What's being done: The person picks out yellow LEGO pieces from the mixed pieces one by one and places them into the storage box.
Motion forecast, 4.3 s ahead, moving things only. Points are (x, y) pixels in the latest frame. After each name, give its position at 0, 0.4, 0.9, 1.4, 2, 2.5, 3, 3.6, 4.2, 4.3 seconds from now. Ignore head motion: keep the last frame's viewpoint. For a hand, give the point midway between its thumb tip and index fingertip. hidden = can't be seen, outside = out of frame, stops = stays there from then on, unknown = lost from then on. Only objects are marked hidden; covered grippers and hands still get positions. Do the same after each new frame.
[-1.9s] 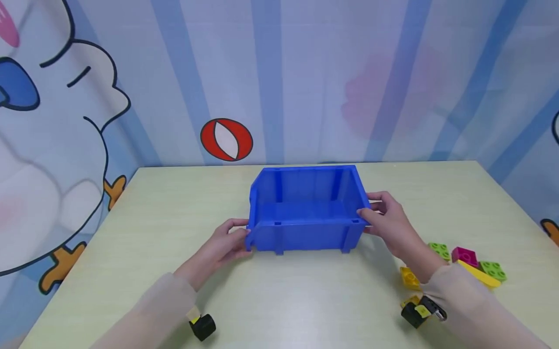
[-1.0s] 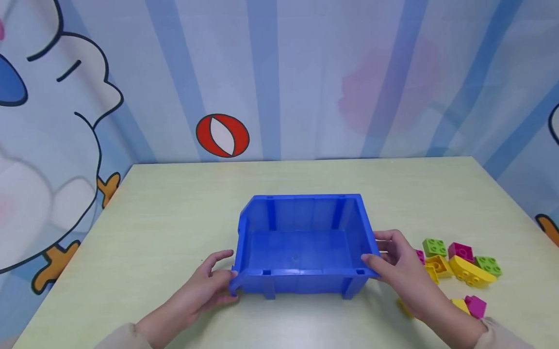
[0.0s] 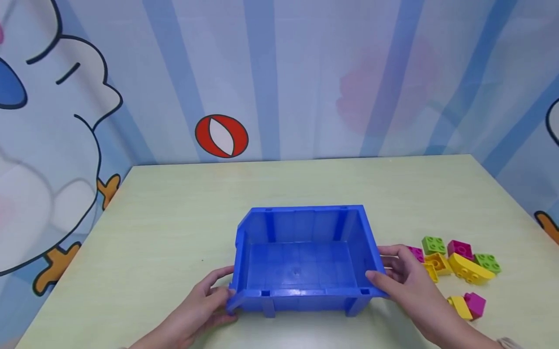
long yellow LEGO brick: (431, 272) (431, 272) (431, 272) (431, 272) (413, 273) stops
left hand: (238, 273) (236, 269) (237, 268) (238, 268) (238, 267) (244, 255) stops
right hand: (361, 251) (367, 244) (383, 229) (382, 256) (392, 270) stops

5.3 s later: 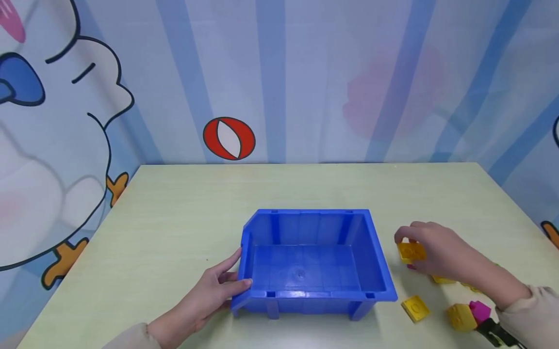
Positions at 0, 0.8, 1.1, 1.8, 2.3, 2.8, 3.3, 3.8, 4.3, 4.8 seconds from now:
long yellow LEGO brick: (412, 252) (387, 209) (358, 203) (278, 235) (263, 255) (267, 267) (267, 268) (267, 267) (267, 268) (274, 262)
right hand: (391, 251) (370, 213) (345, 207) (275, 234) (261, 253) (263, 262) (264, 261) (262, 263) (262, 263) (262, 258)

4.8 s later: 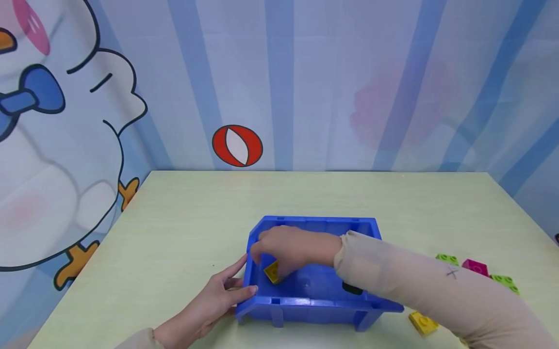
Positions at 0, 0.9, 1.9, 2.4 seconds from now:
right hand: (267, 264) (273, 244) (316, 225) (339, 225)

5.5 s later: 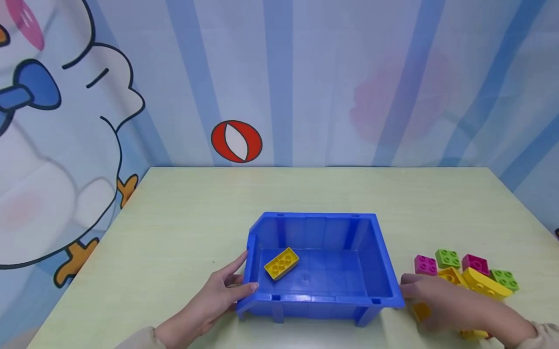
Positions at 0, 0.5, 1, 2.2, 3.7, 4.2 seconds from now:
right hand: (391, 305) (398, 312) (402, 311) (397, 250) (323, 246) (302, 262)

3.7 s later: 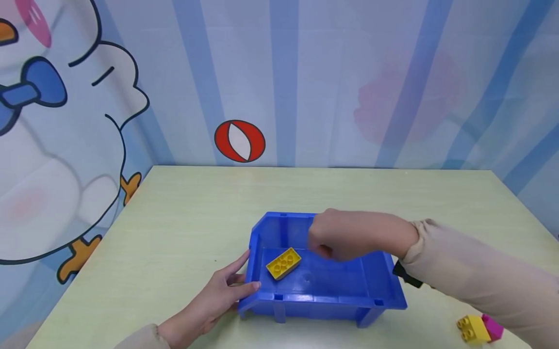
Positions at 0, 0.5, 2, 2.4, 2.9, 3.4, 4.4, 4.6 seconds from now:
right hand: (326, 246) (305, 261) (278, 282) stops

